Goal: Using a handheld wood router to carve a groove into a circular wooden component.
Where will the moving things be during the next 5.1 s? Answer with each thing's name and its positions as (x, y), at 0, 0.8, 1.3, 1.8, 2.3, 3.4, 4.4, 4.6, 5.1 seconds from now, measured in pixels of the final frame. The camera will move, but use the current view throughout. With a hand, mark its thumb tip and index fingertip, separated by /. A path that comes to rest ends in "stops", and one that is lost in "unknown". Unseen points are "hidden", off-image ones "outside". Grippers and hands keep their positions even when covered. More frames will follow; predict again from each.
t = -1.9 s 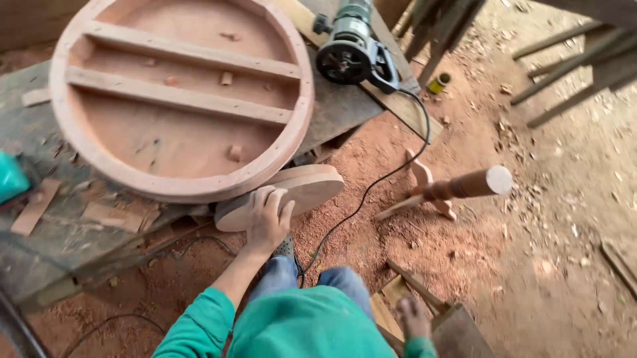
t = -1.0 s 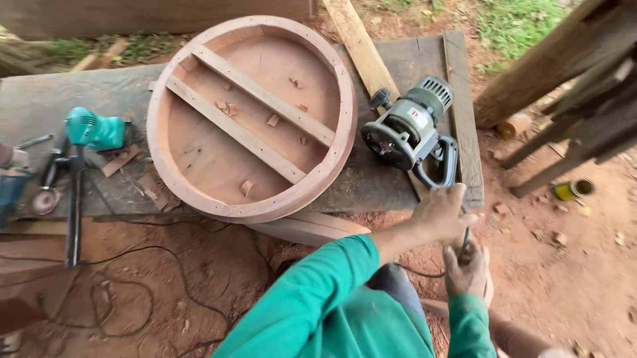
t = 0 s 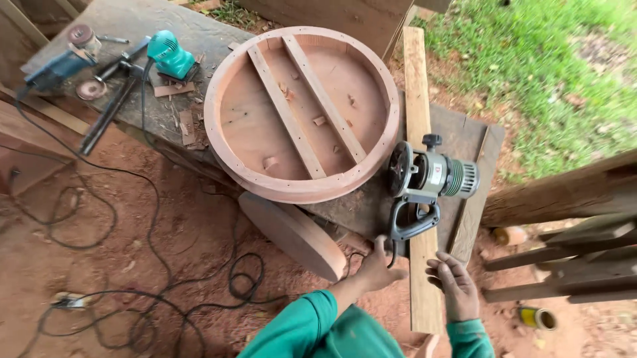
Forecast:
handheld wood router: (431, 175) (431, 174) (425, 189) (422, 192) (394, 138) (289, 50) (287, 52) (285, 51) (280, 38)
left hand: (404, 274)/(385, 235) (201, 327)/(199, 324) (406, 246)/(411, 220) (395, 220)/(405, 203) (401, 154)/(393, 137) (306, 67)/(301, 68) (309, 74)/(306, 71) (306, 73)/(303, 71) (303, 59)/(300, 57)
right hand: (442, 269)/(436, 257) (471, 231)/(468, 224) (445, 152)/(453, 136) (428, 153)/(431, 155) (397, 103)/(391, 105) (326, 31)/(323, 22) (328, 69)/(324, 52) (325, 67)/(324, 43) (319, 52)/(321, 39)

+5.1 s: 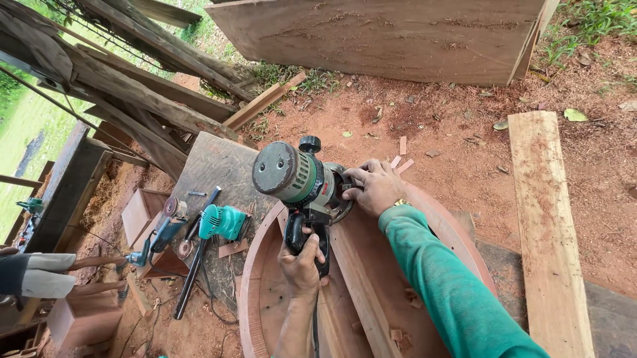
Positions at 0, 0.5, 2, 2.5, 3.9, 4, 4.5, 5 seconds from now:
handheld wood router: (297, 181) (300, 175) (372, 173) (389, 185) (440, 259) (442, 267) (459, 314) (461, 336)
left hand: (314, 236)/(310, 233) (320, 231)/(315, 227) (394, 248)/(388, 239) (412, 266)/(408, 258) outside/(450, 345) outside/(452, 356) outside outside
right hand: (345, 199)/(347, 173) (345, 189)/(343, 178) (424, 195)/(419, 183) (445, 209)/(438, 196) (509, 298)/(504, 277) (513, 309)/(508, 287) outside/(529, 343) outside

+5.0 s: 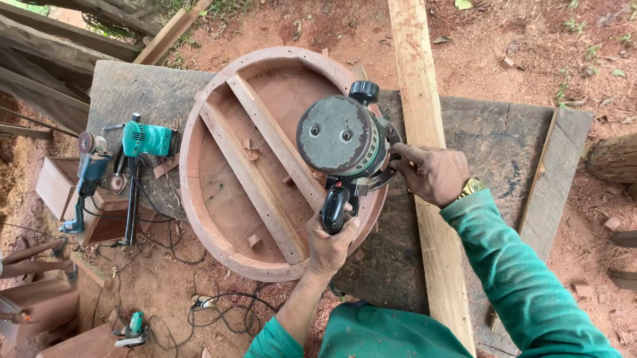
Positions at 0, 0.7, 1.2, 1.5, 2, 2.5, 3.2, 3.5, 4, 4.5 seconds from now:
handheld wood router: (344, 142) (345, 172) (362, 177) (395, 199) (375, 211) (353, 208) (340, 183) (334, 176) (325, 158) (275, 142)
left hand: (355, 220)/(351, 212) (352, 245)/(348, 237) (348, 249)/(342, 246) (370, 246)/(369, 242) (329, 290)/(327, 274) (316, 282)/(311, 263) (311, 264)/(310, 245) (306, 252)/(303, 236) (299, 235)/(297, 218) (270, 218)/(263, 196)
right hand: (395, 164)/(394, 148) (393, 195)/(393, 179) (397, 203)/(400, 189) (396, 204)/(401, 196) (421, 234)/(414, 228) (399, 218)/(393, 203) (380, 204)/(376, 194) (375, 196)/(370, 186) (358, 110)/(359, 97) (274, 102)/(264, 69)

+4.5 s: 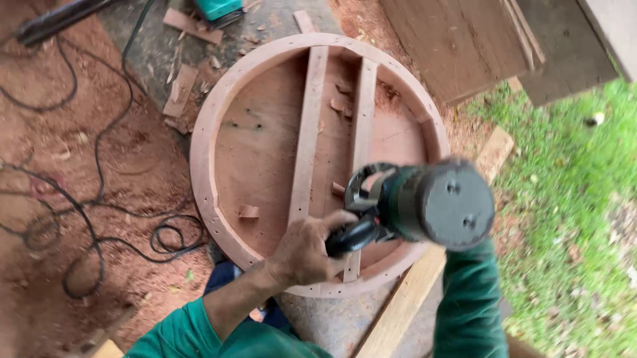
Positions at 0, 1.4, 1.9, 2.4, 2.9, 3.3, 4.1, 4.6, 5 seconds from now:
handheld wood router: (423, 204) (406, 91) (422, 57) (426, 86) (415, 80) (426, 65) (400, 101) (396, 95) (401, 73)
left hand: (346, 256)/(359, 231) (361, 124)/(358, 113) (358, 108)/(359, 87) (370, 120)/(371, 109) (364, 117)/(363, 106) (368, 112)/(367, 101) (359, 137)/(359, 131) (353, 132)/(353, 125) (359, 115)/(358, 106)
right hand: (442, 168)/(464, 140) (431, 71)/(436, 64) (454, 54)/(459, 47) (439, 78)/(450, 64) (455, 62)/(457, 59) (471, 40)/(475, 33) (434, 83)/(436, 82) (431, 79)/(433, 78) (440, 60)/(441, 60)

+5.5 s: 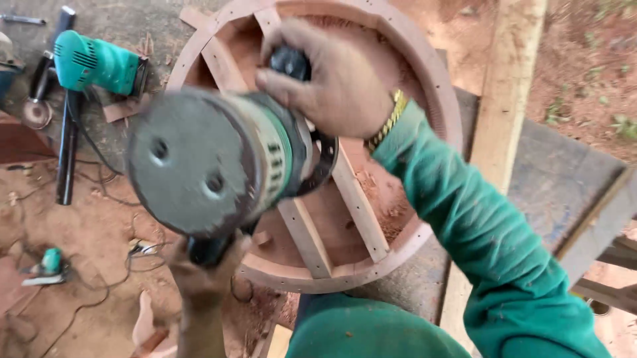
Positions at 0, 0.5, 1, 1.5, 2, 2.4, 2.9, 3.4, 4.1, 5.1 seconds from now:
handheld wood router: (229, 159) (300, 243) (326, 215) (322, 209) (339, 230) (347, 248) (359, 266) (375, 288) (339, 324) (317, 281)
left hand: (246, 239)/(230, 223) (303, 308)/(291, 292) (324, 275)/(318, 267) (322, 267)/(315, 260) (336, 287)/(330, 281) (343, 303)/(337, 297) (353, 322)/(347, 316) (364, 346)/(357, 338) outside (298, 320)/(295, 313)
right hand: (260, 77)/(271, 57) (311, 205)/(316, 187) (333, 173)/(339, 157) (341, 167)/(346, 149) (355, 188)/(358, 171) (363, 210)/(368, 190) (373, 228)/(377, 210) (386, 251)/(391, 234) (356, 292)/(363, 279) (346, 255)/(355, 237)

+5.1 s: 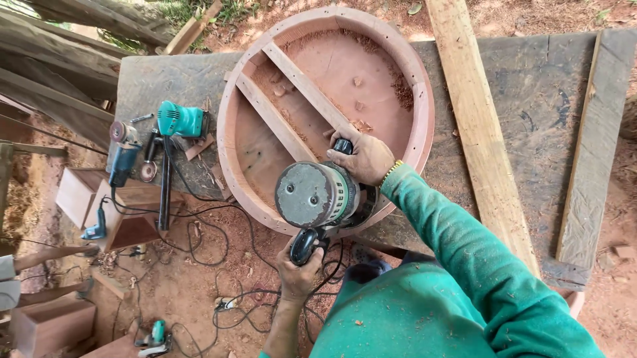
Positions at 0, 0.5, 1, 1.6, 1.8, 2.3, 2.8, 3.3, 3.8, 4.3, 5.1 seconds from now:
handheld wood router: (320, 197) (307, 175) (301, 167) (358, 234) (322, 244) (276, 230) (308, 203) (300, 179) (281, 185) (252, 202) (285, 216)
left hand: (319, 248)/(315, 243) (310, 230)/(306, 221) (303, 219)/(302, 216) (329, 299)/(323, 280) (302, 305)/(296, 289) (272, 280)/(268, 271) (286, 262)/(281, 249) (275, 248)/(271, 238) (248, 265)/(242, 256) (252, 257)/(245, 250) (280, 273)/(273, 263)
right hand: (330, 154)/(336, 144) (323, 132)/(328, 122) (316, 127)/(320, 115) (364, 184)/(370, 173) (326, 196)/(330, 185) (268, 195)/(273, 187) (313, 155)/(315, 148) (303, 141)/(302, 136) (289, 147)/(287, 143) (254, 159)/(252, 156) (277, 176)/(279, 170)

